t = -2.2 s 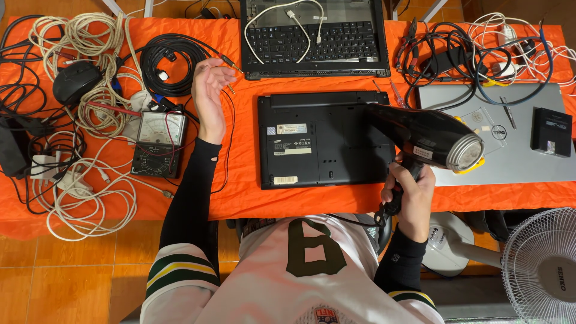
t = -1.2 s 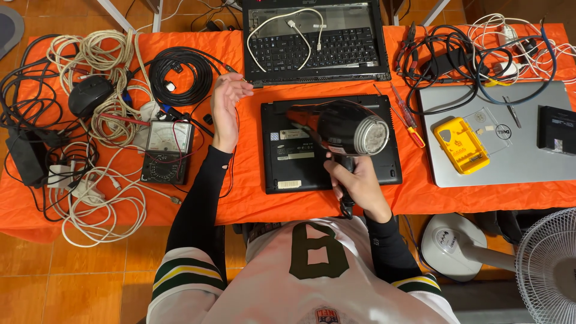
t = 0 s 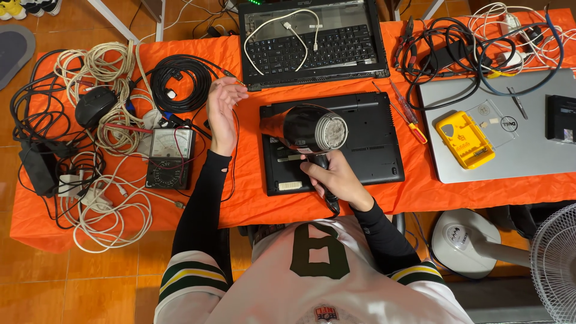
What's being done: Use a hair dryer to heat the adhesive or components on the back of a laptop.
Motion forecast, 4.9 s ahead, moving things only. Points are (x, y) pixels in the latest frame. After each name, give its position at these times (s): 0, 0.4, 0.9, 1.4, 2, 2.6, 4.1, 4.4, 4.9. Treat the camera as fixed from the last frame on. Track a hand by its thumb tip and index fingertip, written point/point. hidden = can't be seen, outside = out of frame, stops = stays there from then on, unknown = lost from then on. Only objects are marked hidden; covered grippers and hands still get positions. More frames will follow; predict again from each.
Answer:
black hair dryer: (307, 129) (320, 129) (326, 129) (328, 130) (326, 130) (317, 129) (329, 184) (333, 186) (343, 182)
right hand: (304, 166)/(302, 162) (313, 167)/(312, 161) (318, 167)/(318, 161) (319, 166)/(318, 162) (319, 167)/(317, 162) (310, 166)/(308, 159) (336, 220)/(329, 218) (340, 224)/(335, 222) (344, 219)/(340, 220)

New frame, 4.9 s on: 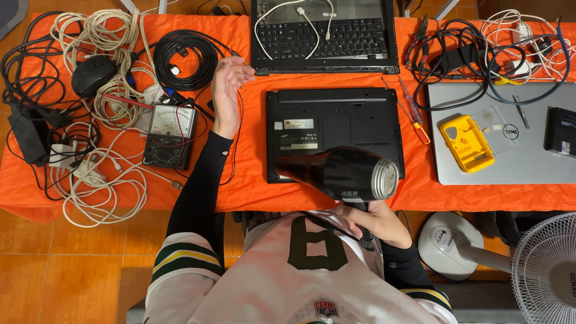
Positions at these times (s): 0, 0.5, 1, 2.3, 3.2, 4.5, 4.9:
black hair dryer: (345, 175) (349, 184) (393, 182) (461, 181) (481, 175) (474, 175) (470, 175)
right hand: (343, 212)/(338, 212) (352, 220)/(343, 215) (383, 218)/(378, 215) (438, 216)/(440, 214) (452, 210)/(454, 205) (446, 209)/(447, 206) (444, 209)/(446, 207)

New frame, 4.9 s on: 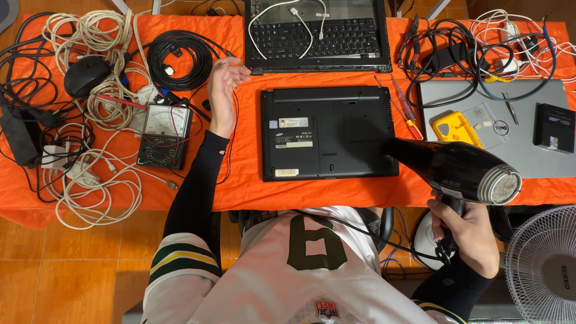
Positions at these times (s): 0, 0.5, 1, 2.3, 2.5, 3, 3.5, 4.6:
black hair dryer: (456, 171) (457, 172) (455, 188) (453, 183) (453, 183) (456, 189) (457, 198) (415, 191)
right hand: (433, 204)/(435, 202) (434, 205)/(435, 205) (439, 223)/(438, 221) (434, 216)/(434, 216) (432, 215)/(433, 215) (437, 222)/(437, 223) (442, 230)/(438, 227) (405, 220)/(400, 205)

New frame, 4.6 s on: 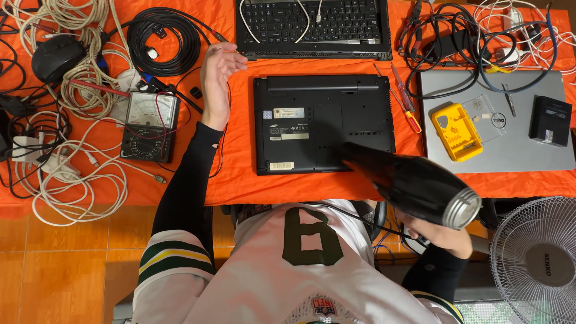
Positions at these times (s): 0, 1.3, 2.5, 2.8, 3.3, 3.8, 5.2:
black hair dryer: (416, 186) (445, 114) (451, 107) (459, 106) (461, 107) (462, 117) (467, 112)
left hand: (217, 51)/(233, 49) (229, 55)/(250, 57) (247, 65)/(252, 50) (243, 65)/(249, 46) (236, 64)/(246, 47) (234, 62)/(245, 46) (209, 52)/(233, 36)
right hand: (404, 216)/(400, 200) (414, 146)/(416, 140) (416, 137)/(417, 134) (422, 139)/(422, 132) (426, 141)/(425, 134) (427, 150)/(425, 144) (429, 145)/(428, 140)

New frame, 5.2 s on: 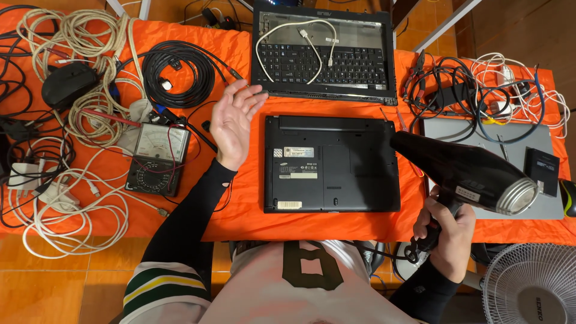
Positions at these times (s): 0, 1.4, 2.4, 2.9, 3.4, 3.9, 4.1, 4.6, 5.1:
black hair dryer: (468, 175) (461, 178) (454, 181) (449, 184) (447, 179) (448, 177) (452, 179) (447, 184) (431, 180)
left hand: (223, 97)/(247, 83) (204, 91)/(231, 77) (208, 93)/(234, 80) (208, 92)/(232, 80) (203, 92)/(228, 80) (206, 92)/(231, 82) (208, 93)/(232, 83) (213, 97)/(235, 86) (209, 98)/(231, 86)
right hand: (431, 202)/(430, 196) (428, 210)/(426, 200) (423, 212)/(421, 205) (419, 212)/(418, 206) (417, 210)/(417, 204) (416, 207)/(416, 201) (418, 208)/(418, 203) (415, 211)/(413, 208) (402, 208)/(403, 202)

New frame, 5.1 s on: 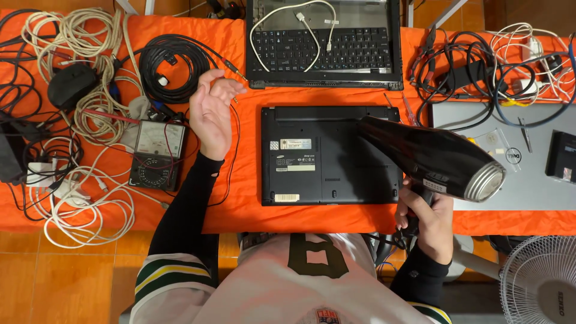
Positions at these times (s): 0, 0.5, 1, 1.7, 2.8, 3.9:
black hair dryer: (437, 160) (413, 154) (339, 145) (351, 124) outside (186, 20)
left hand: (198, 86)/(221, 72) (198, 86)/(222, 72) (191, 85)/(201, 65) (200, 87)/(191, 70) (175, 65)/(162, 40) (217, 72)/(199, 44)
right hand: (406, 192)/(406, 185) (388, 189)/(387, 182) (339, 183)/(334, 174) (343, 169)/(342, 156) (182, 24)/(185, 42) (356, 106)/(350, 105)

